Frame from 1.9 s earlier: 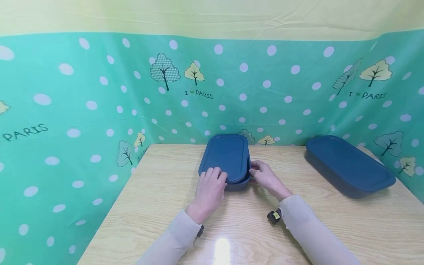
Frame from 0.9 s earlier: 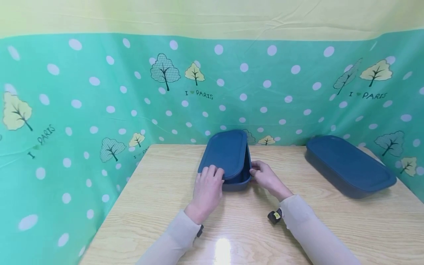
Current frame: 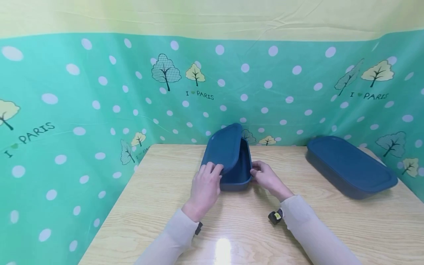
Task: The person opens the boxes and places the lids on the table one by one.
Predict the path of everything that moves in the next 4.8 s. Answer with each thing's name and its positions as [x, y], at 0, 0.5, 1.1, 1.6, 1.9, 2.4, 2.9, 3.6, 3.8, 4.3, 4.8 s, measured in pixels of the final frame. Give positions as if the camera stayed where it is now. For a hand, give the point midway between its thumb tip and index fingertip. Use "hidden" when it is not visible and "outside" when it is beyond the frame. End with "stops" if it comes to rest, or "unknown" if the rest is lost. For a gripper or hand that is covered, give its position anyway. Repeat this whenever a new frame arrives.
small dark blue plastic box lid: [222, 149] [221, 148] [220, 146] [218, 143] [217, 142] [215, 141] [211, 139] [208, 139] stops
left hand: [219, 172] [218, 171] [216, 170] [213, 167] [210, 165] [208, 164] [205, 163] stops

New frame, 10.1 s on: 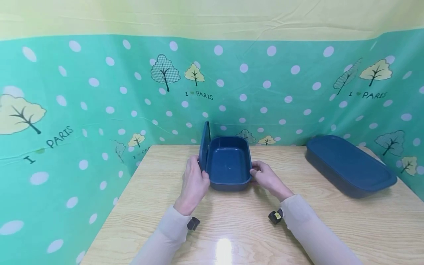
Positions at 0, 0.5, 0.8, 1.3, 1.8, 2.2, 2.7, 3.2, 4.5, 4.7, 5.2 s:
small dark blue plastic box lid: [205, 146] [205, 147] [205, 147] [203, 147] [203, 148] [202, 149] [200, 151] [199, 152] [196, 153] stops
left hand: [200, 166] [200, 167] [199, 166] [197, 164] [196, 163] [194, 163] [190, 161] [186, 160] [179, 160] stops

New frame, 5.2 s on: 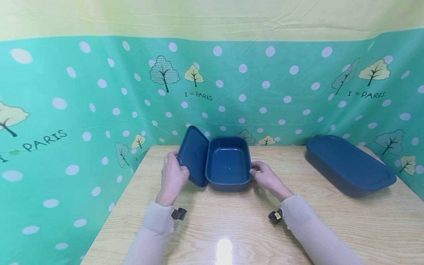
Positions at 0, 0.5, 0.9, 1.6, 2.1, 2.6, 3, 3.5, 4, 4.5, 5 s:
small dark blue plastic box lid: [193, 155] [193, 156] [192, 157] [191, 158] [190, 159] [189, 161] [189, 161] [188, 163] [188, 164] stops
left hand: [175, 161] [174, 162] [172, 163] [169, 165] [167, 167] [165, 171] [164, 173] [164, 174] [163, 176] stops

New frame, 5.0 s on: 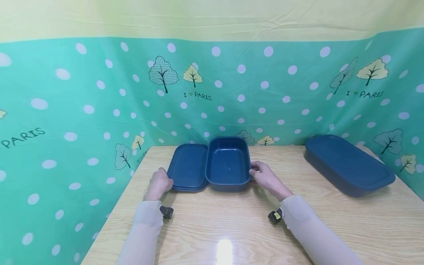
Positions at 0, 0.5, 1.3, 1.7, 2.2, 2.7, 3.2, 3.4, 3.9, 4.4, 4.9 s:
left hand: [163, 180] [163, 180] [163, 182] [163, 183] [163, 182] [164, 181] [168, 175] [174, 171] [197, 166] [216, 164] [230, 165]
right hand: [249, 168] [249, 168] [249, 168] [249, 169] [248, 168] [249, 168] [250, 165] [254, 164] [263, 163] [272, 161] [283, 157]

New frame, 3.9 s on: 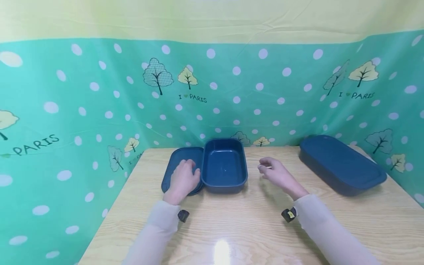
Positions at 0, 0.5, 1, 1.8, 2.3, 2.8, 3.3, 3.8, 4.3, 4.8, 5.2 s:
left hand: [193, 168] [212, 166] [226, 167] [244, 170] [254, 172] [266, 174] [275, 176] [279, 177] [284, 177] [289, 173] [293, 174]
right hand: [259, 164] [268, 163] [278, 158] [302, 155] [320, 155] [340, 156] [354, 154] [364, 157] [373, 159] stops

